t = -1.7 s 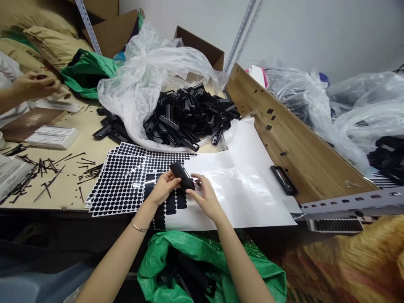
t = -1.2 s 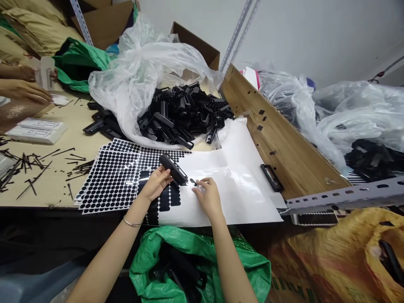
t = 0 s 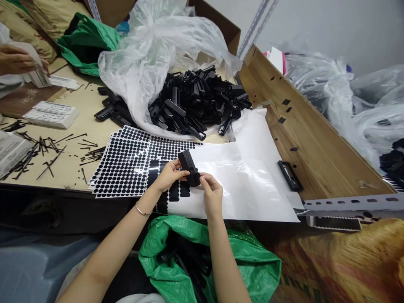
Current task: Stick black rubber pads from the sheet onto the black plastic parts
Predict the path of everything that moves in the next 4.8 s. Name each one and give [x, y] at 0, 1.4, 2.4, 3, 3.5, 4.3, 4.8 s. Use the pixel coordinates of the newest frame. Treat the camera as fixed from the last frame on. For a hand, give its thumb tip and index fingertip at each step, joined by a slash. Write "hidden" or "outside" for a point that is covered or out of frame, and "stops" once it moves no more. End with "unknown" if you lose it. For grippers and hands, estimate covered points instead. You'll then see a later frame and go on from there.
black plastic part: [189, 167] [188, 168] [191, 168] [191, 171] [209, 192] hidden hidden
left hand: [191, 172]/[189, 164] [191, 173]/[189, 165] [192, 172]/[190, 165] [192, 176]/[191, 169] [190, 165]/[192, 162] outside/[186, 294] unknown
right hand: [200, 177]/[199, 179] [196, 178]/[197, 185] [189, 185]/[192, 172] [190, 185]/[192, 183] [217, 189]/[213, 200] [199, 163]/[196, 161] [196, 144]/[192, 145]

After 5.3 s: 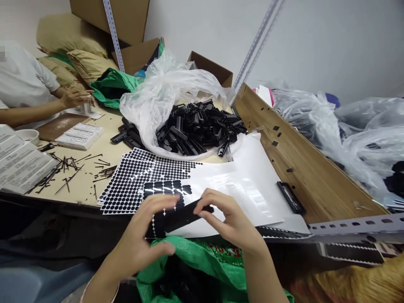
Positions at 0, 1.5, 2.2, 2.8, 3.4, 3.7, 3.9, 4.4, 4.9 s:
black plastic part: [186, 215] [184, 184] [186, 186] [177, 177] [178, 177] [181, 180] stops
black oblong rubber pad: hidden hidden hidden [191, 194] [198, 191] [193, 186] stops
left hand: [165, 273]/[179, 218] [190, 188]/[188, 180] [192, 192]/[190, 183] [181, 177]/[178, 174] [182, 178]/[179, 173] [185, 182]/[181, 178] stops
right hand: [197, 206]/[192, 208] [189, 182]/[189, 185] [188, 186]/[196, 171] [190, 194]/[190, 195] [200, 192]/[201, 195] [196, 189]/[196, 191] stops

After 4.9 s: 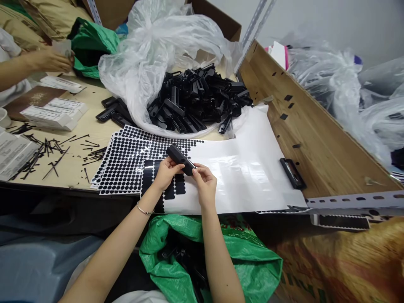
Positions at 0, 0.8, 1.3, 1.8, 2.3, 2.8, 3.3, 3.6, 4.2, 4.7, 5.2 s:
black plastic part: [181, 160] [183, 160] [193, 172] [192, 256] stops
black plastic part: hidden hidden hidden hidden [182, 127] [169, 154] [179, 155] stops
left hand: [186, 164]/[180, 159] [186, 165]/[180, 160] [165, 150]/[181, 156] [160, 146]/[174, 151] [169, 148]/[177, 149] [169, 150]/[170, 154] [179, 156]/[179, 153] [181, 159]/[180, 156] [182, 160]/[180, 157] stops
right hand: [194, 168]/[194, 172] [193, 168]/[199, 174] [195, 180]/[196, 170] [193, 209]/[189, 200] [184, 136]/[179, 133] [191, 156]/[190, 159] [195, 149]/[194, 152] [185, 154]/[184, 158] [183, 154]/[187, 160] [192, 161]/[191, 155] [192, 170]/[192, 171]

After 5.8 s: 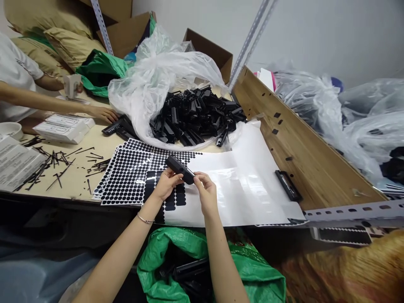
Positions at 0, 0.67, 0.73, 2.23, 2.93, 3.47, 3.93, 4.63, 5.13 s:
black plastic part: [181, 169] [180, 169] [180, 169] [180, 170] [180, 172] [186, 176] [183, 176] [186, 177] [187, 176]
left hand: [184, 174]/[180, 170] [184, 174]/[180, 170] [184, 174]/[180, 170] [183, 176]/[179, 171] [184, 177]/[179, 174] [186, 182]/[186, 176] stops
right hand: [194, 176]/[193, 179] [194, 175]/[193, 179] [194, 175]/[193, 179] [193, 177]/[193, 180] [192, 178]/[196, 184] [185, 180]/[186, 172] [186, 184]/[185, 174] [187, 187]/[189, 181] [188, 186]/[189, 181]

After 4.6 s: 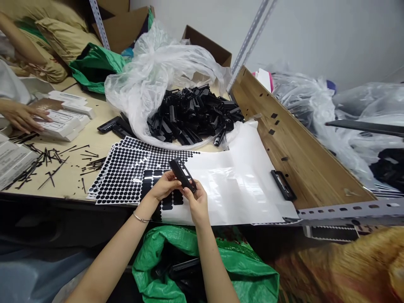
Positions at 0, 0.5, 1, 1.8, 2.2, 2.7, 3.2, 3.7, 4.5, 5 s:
black plastic part: [183, 176] [184, 175] [182, 173] [182, 170] [183, 174] [184, 273] hidden hidden hidden hidden
black plastic part: hidden hidden hidden hidden hidden hidden [181, 136] [188, 141] [172, 168] [179, 168]
left hand: [183, 182]/[183, 175] [183, 182]/[184, 175] [183, 180]/[181, 175] [181, 174]/[179, 169] [173, 162]/[177, 166] [171, 163]/[173, 164] [172, 163]/[173, 164] [172, 162]/[176, 157] [169, 163]/[170, 162] [179, 169]/[180, 163]
right hand: [184, 186]/[186, 180] [185, 185]/[186, 180] [187, 184]/[186, 177] [186, 181]/[186, 175] [188, 186]/[190, 177] [196, 268]/[185, 245] [186, 145]/[185, 141] [192, 148]/[187, 149] [183, 166]/[183, 167] [190, 158]/[190, 160]

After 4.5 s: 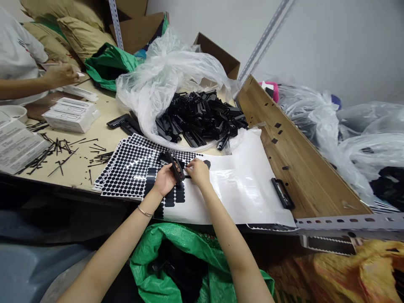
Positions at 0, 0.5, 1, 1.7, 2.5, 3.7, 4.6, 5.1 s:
black plastic part: [175, 167] [183, 169] [185, 170] [185, 171] [184, 171] [185, 172] [188, 174] [190, 174]
left hand: [173, 163]/[175, 162] [183, 169]/[184, 164] [187, 173]/[188, 167] [188, 174]/[188, 169] [188, 174]/[187, 169] [189, 175]/[189, 171] stops
right hand: [186, 167]/[185, 168] [194, 160]/[193, 162] [192, 170]/[191, 173] [191, 171]/[190, 174] [188, 170]/[190, 176] [188, 172]/[190, 166] [194, 171]/[190, 171] [197, 176]/[194, 172]

